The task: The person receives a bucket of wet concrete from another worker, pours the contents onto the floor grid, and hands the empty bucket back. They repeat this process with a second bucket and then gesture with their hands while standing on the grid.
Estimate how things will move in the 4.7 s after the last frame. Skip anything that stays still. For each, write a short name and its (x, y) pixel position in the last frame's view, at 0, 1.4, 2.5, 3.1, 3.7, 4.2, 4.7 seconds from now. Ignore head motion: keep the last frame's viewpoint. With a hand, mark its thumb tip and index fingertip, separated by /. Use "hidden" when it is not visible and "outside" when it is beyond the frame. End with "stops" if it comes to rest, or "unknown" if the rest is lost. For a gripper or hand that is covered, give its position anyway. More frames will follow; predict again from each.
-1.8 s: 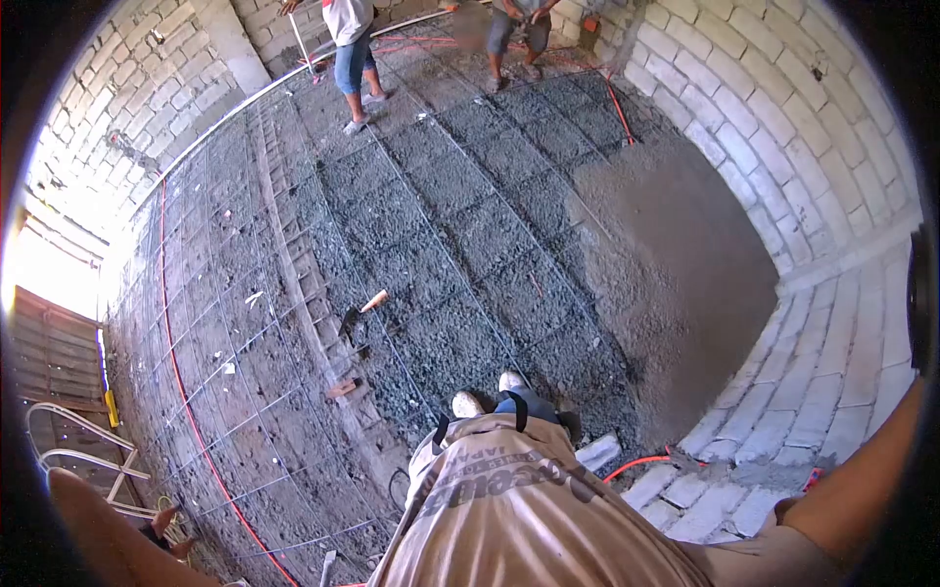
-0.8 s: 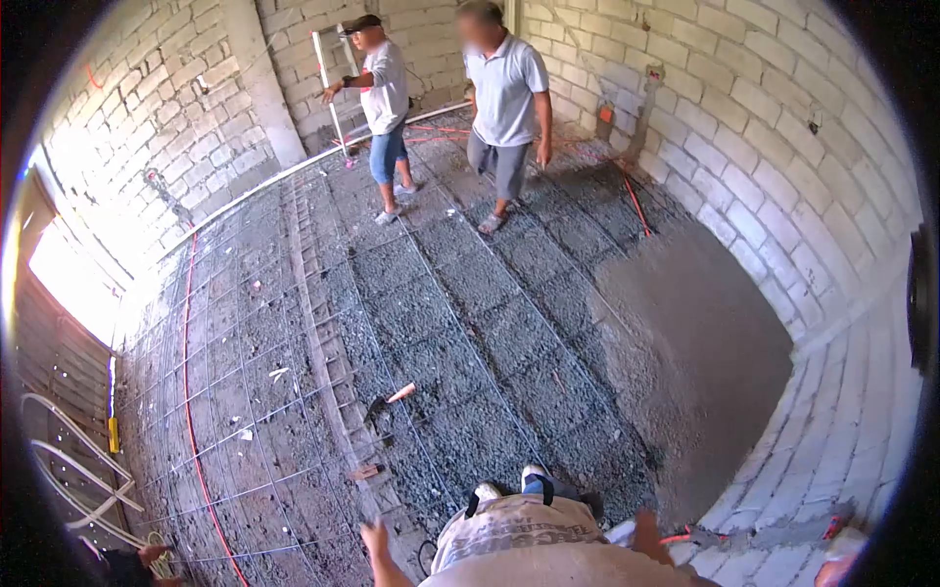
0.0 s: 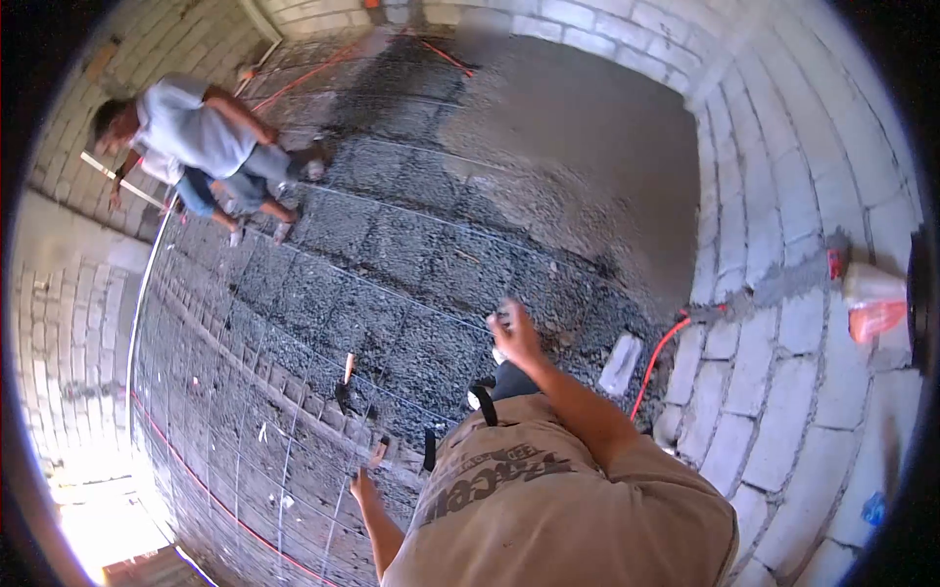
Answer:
left hand: (361, 464)/(365, 469) (408, 457)/(410, 464) (446, 479)/(450, 483) (476, 489)/(483, 494) (439, 479)/(441, 491) (430, 486)/(433, 495) (418, 500)/(426, 506)
right hand: (492, 319)/(503, 303) (598, 298)/(617, 289) (590, 277)/(601, 269) (566, 269)/(575, 264) (561, 285)/(569, 275) (547, 289)/(558, 277) (533, 286)/(546, 277)

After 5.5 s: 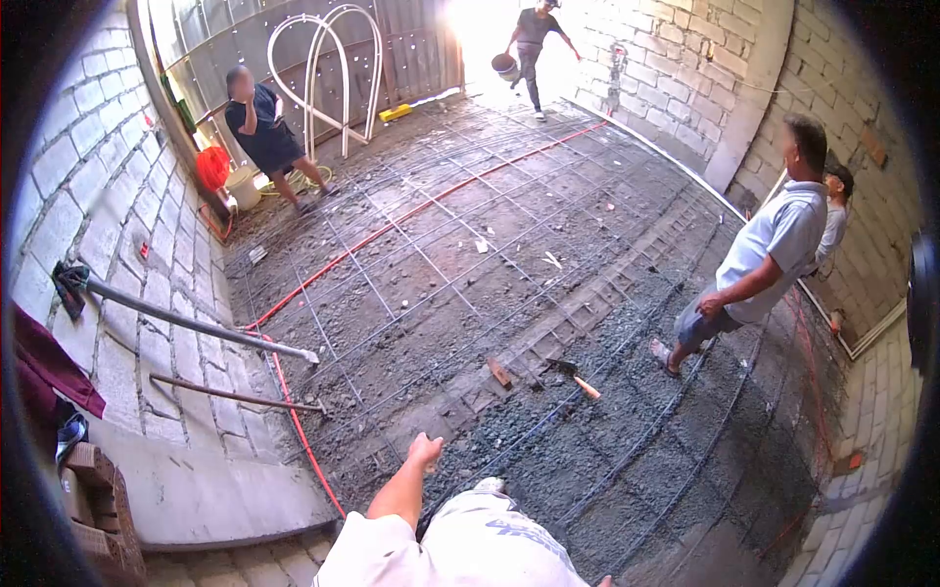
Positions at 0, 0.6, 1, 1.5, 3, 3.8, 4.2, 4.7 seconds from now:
left hand: (444, 439)/(425, 437) (451, 437)/(433, 433) (473, 432)/(458, 427) (464, 439)/(451, 438) (564, 449)/(549, 445) (646, 434)/(641, 429) (671, 475)/(663, 467) (675, 454)/(668, 442)
right hand: (615, 569)/(615, 578) outside outside outside outside outside outside outside

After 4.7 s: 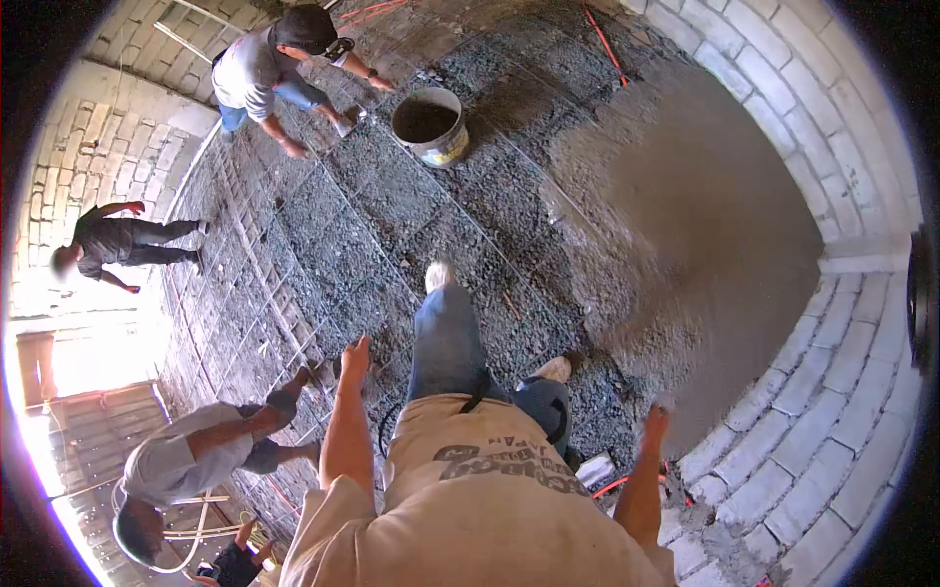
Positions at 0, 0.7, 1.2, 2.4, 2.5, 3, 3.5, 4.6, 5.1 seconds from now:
grey bucket with yellow label: (430, 126) (430, 126) (431, 124) (536, 242) (550, 268) (569, 319) (570, 317) (596, 279) (588, 279)
left hand: (368, 345)/(358, 347) (378, 186)/(383, 195) (382, 204)/(386, 212) (495, 269)/(510, 275) (505, 290)/(518, 299) (514, 314)/(519, 326) (520, 311)/(520, 324) (553, 260)/(548, 267) (569, 255)/(560, 257)
right hand: (649, 408)/(657, 402) (477, 196)/(493, 195) (448, 131)/(455, 139) (540, 232)/(534, 243) (555, 270)/(551, 279) (603, 313)/(595, 311) (605, 312)/(627, 301) (648, 256)/(660, 258) (657, 268)/(658, 274)

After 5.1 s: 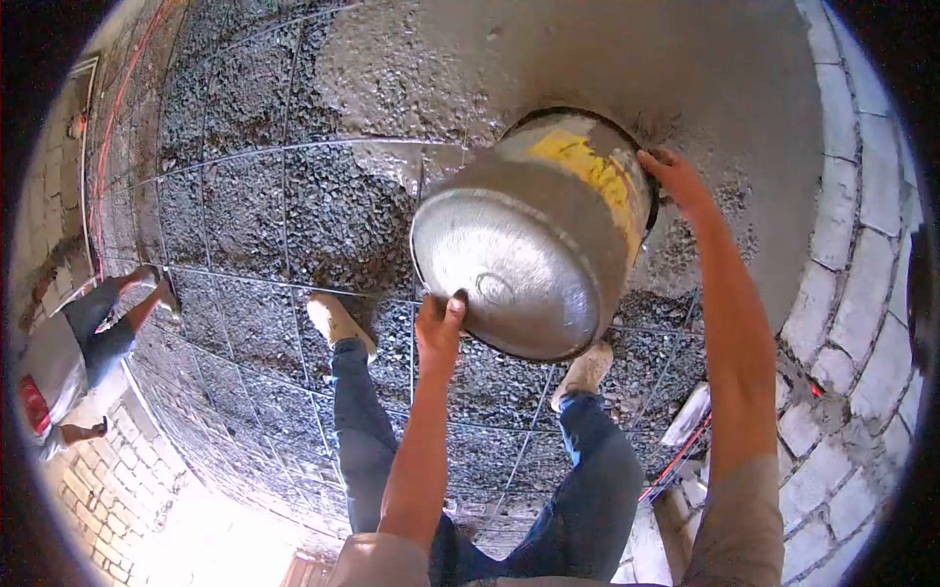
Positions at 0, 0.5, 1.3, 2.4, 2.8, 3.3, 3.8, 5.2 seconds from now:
grey bucket with yellow label: (532, 238) (688, 188) (547, 256) (172, 281) (147, 386) outside stops
left hand: (462, 299)/(454, 299) (672, 156)/(563, 94) (275, 376)/(238, 297) (175, 346)/(187, 332) (305, 450)/(315, 449) (311, 479)/(328, 477) (492, 572)/(501, 565) outside
right hand: (642, 154)/(643, 153) (711, 255)/(699, 251) (690, 294)/(683, 287) (157, 192)/(175, 158) (155, 381)/(138, 378) (153, 370)/(134, 367) (764, 344)/(775, 292) (663, 583)/(683, 546)

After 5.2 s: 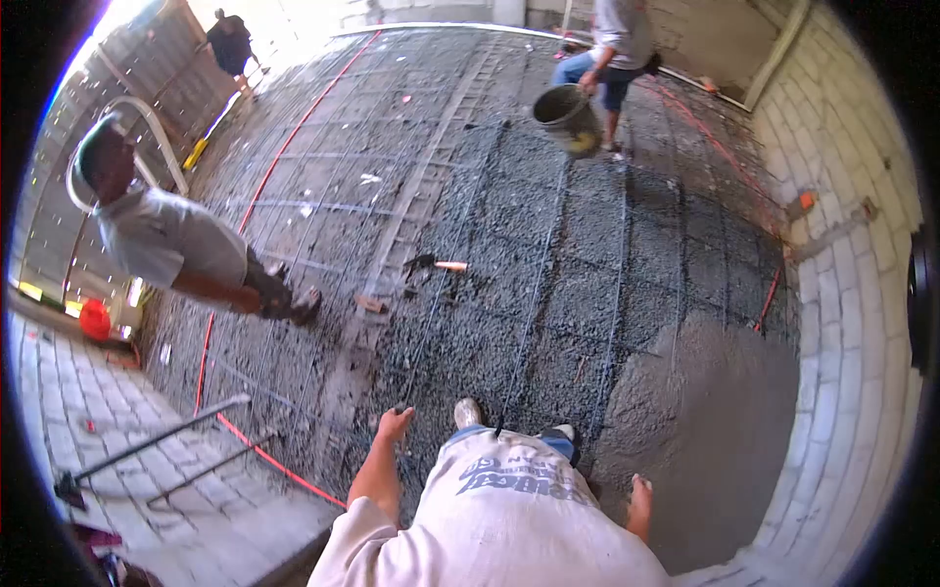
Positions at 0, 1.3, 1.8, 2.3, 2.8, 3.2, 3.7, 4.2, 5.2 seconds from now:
left hand: (411, 408)/(403, 417) (400, 441)/(399, 446) (434, 363)/(424, 370) (415, 442)/(405, 445) (401, 415)/(402, 425) (408, 417)/(401, 423) (412, 422)/(401, 427) (417, 436)/(406, 443) (418, 426)/(410, 432)
right hand: (638, 475)/(638, 479) (651, 463)/(662, 455) (628, 483)/(637, 483) (653, 476)/(656, 478) (666, 454)/(669, 457) (655, 478)/(658, 485) (671, 465)/(676, 470) stops

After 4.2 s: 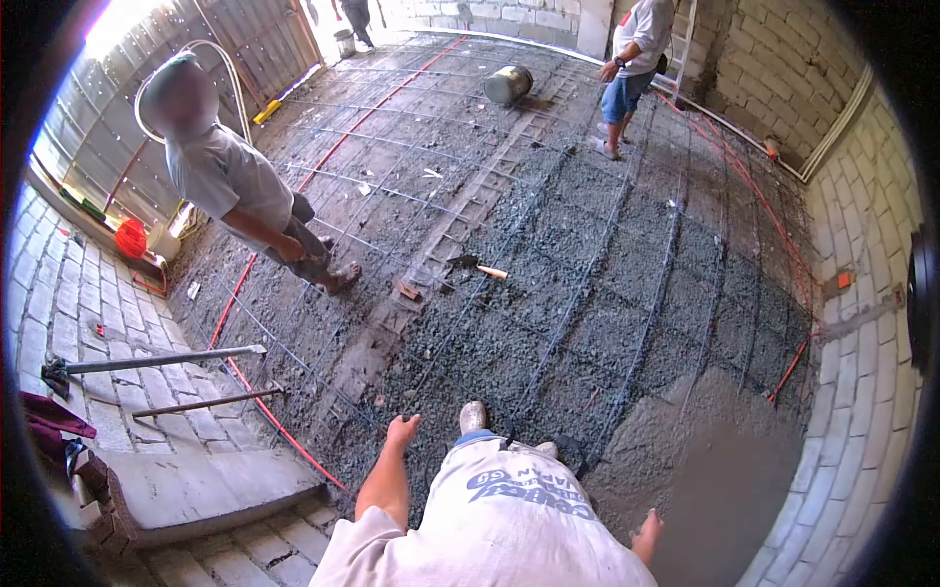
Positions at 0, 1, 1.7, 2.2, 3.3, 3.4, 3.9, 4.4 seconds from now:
left hand: (420, 416)/(408, 421) (424, 406)/(414, 411) (425, 405)/(417, 412) (431, 398)/(422, 403) (427, 401)/(417, 405) (427, 400)/(418, 405) (429, 402)/(420, 409) (428, 407)/(419, 414)

